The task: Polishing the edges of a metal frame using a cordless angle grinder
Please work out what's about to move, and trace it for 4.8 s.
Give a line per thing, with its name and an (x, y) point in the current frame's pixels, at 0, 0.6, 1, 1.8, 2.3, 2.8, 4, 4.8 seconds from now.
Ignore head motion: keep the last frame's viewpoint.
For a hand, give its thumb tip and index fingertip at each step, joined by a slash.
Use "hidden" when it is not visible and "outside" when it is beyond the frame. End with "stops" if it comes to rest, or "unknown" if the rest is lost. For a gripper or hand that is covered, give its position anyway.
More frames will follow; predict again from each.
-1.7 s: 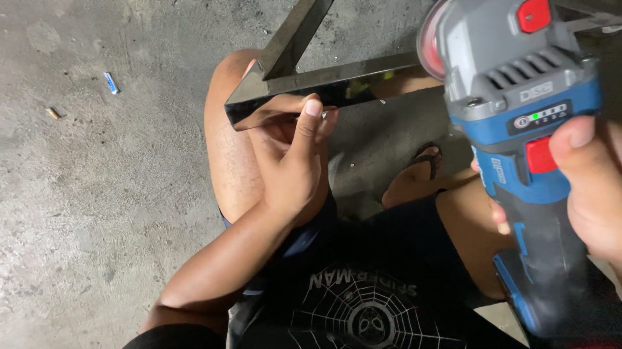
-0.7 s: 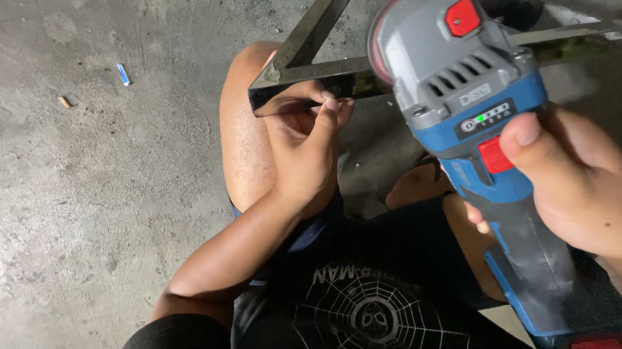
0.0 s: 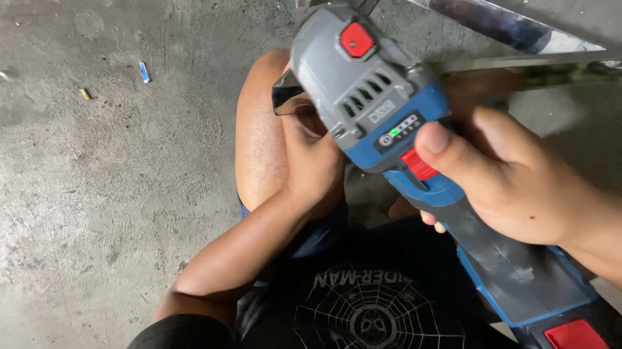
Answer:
blue and gray cordless angle grinder: (413, 160) (409, 161) (392, 155) (406, 159) (383, 158) (408, 162) (536, 170) (526, 179)
shiny metal tube frame: (457, 80) (449, 79) (443, 82) (444, 80) (430, 81) (447, 82) (389, 80) (392, 79)
left hand: (349, 122)/(322, 96) (351, 126)/(318, 96) (358, 131)/(317, 94) (354, 126)/(315, 89) (357, 126)/(319, 92) (360, 129)/(320, 94) (359, 111)/(349, 101) (349, 109)/(341, 96)
right hand: (428, 142)/(411, 150) (426, 143)/(411, 154) (403, 134)/(391, 149) (420, 143)/(404, 156) (394, 141)/(386, 148) (423, 141)/(410, 171) (583, 189)/(512, 141) (559, 196)/(510, 149)

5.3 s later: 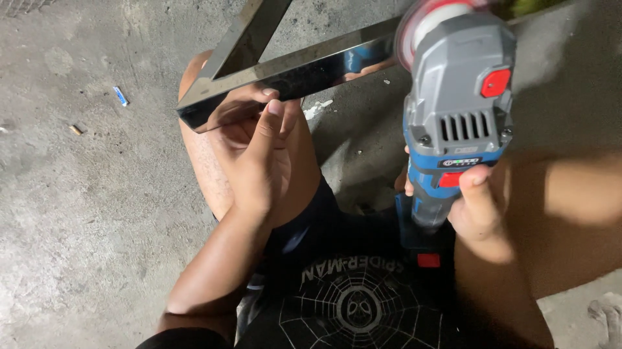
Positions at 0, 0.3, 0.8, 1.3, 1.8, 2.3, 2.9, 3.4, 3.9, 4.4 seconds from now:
blue and gray cordless angle grinder: (455, 155) (463, 154) (455, 163) (416, 168) (446, 164) (418, 163) (370, 176) (404, 174) (382, 179) (343, 189)
shiny metal tube frame: (311, 68) (313, 69) (314, 70) (312, 72) (312, 72) (315, 70) (286, 78) (309, 75) (293, 83) (361, 67)
left hand: (273, 111)/(262, 97) (274, 110)/(263, 98) (266, 110)/(254, 98) (278, 111)/(257, 98) (280, 111)/(269, 100) (276, 121)/(250, 98) (273, 125)/(251, 88) (242, 120)/(266, 87) (188, 142)/(273, 65) (181, 150)/(259, 72)
right hand: (476, 171)/(440, 126) (484, 170)/(450, 122) (472, 179)/(444, 133) (429, 191)/(419, 154) (454, 184)/(445, 135) (435, 185)/(415, 136) (391, 204)/(373, 153) (421, 200)/(415, 155) (402, 205)/(390, 149) (367, 215)/(351, 156)

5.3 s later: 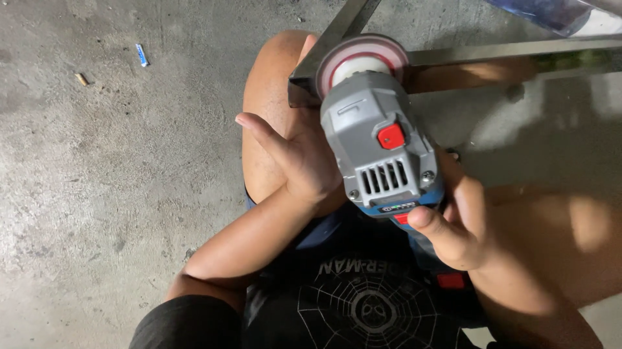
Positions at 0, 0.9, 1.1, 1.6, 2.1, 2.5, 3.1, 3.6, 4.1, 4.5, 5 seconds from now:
blue and gray cordless angle grinder: (387, 186) (424, 182) (473, 182) (568, 181) (535, 175) (508, 177) (508, 178) (543, 173) (525, 177) (509, 178) (529, 175)
shiny metal tube frame: (423, 70) (458, 65) (395, 71) (416, 68) stops
left hand: (243, 125)/(317, 45) (248, 109)/(337, 36) (249, 107)/(330, 32) (362, 100)/(354, 82) (362, 98)/(356, 93) stops
right hand: (412, 216)/(400, 148) (446, 213)/(445, 165) (486, 207)/(474, 167) (617, 212)/(555, 139) (555, 189)/(522, 151) (538, 197)/(492, 159) (532, 192)/(499, 154) (580, 187)/(516, 147) (558, 191)/(507, 152) (534, 191)/(493, 158) (553, 187)/(517, 151)

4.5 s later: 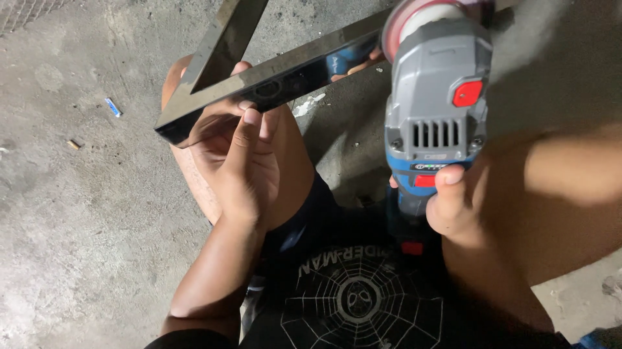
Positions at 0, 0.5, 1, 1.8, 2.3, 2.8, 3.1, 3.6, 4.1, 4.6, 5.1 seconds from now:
blue and gray cordless angle grinder: (431, 155) (449, 148) (435, 155) (444, 151) (469, 138) (460, 141) (476, 132) (449, 146) (445, 148) (468, 140) (418, 157)
right hand: (448, 170)/(419, 133) (467, 160)/(438, 121) (451, 170)/(425, 131) (464, 163)/(438, 119) (493, 141)/(452, 108) (480, 144)/(448, 110) (506, 140)/(452, 109) (469, 157)/(448, 111) (465, 159)/(429, 127) (498, 148)/(432, 125) (433, 175)/(411, 142)

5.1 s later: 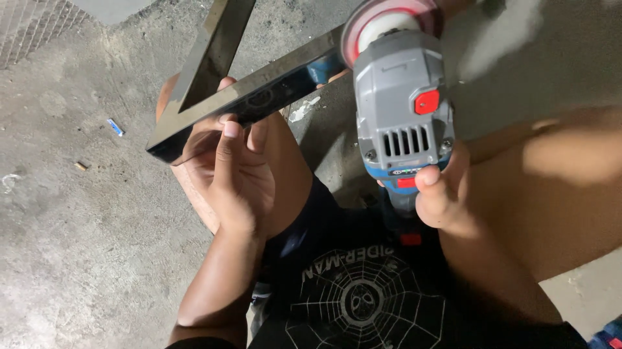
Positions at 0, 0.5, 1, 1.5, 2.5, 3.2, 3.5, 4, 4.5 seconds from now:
blue and gray cordless angle grinder: (406, 155) (484, 119) (429, 147) (394, 162) (389, 166) (396, 164) (398, 163) (403, 161) (389, 170)
right hand: (421, 173)/(400, 139) (519, 124)/(461, 90) (447, 160)/(426, 112) (407, 178)/(404, 116) (405, 182)/(387, 149) (409, 179)/(396, 141) (415, 179)/(396, 139) (419, 179)/(405, 160) (406, 187)/(392, 154)

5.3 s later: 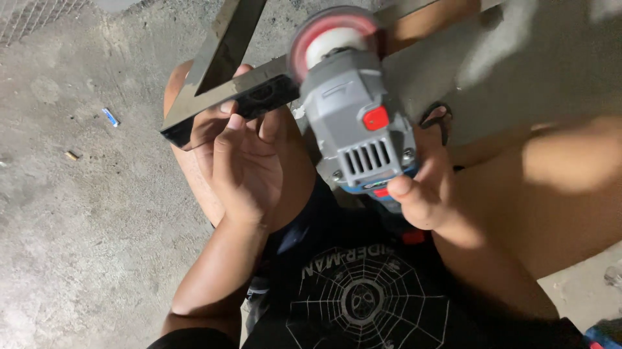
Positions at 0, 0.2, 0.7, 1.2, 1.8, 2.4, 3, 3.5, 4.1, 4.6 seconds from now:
blue and gray cordless angle grinder: (369, 167) (427, 148) (451, 137) (474, 144) (420, 157) (407, 152) (374, 95) (348, 98) (363, 82) (361, 82)
shiny metal tube frame: (274, 85) (286, 75) (261, 63) outside outside outside outside outside outside outside
left hand: (233, 126)/(223, 109) (247, 128)/(238, 116) (253, 108)/(241, 104) (197, 25)/(170, 10) outside (257, 29)/outside (271, 31)/outside (276, 38)/outside (278, 33)/outside (278, 30)/outside
right hand: (391, 184)/(371, 155) (445, 155)/(415, 114) (490, 156)/(426, 102) (545, 178)/(440, 111) (479, 187)/(403, 111) (447, 207)/(393, 120) (387, 118)/(352, 65) (350, 122)/(333, 69) (370, 100)/(351, 59) (372, 94)/(339, 58)

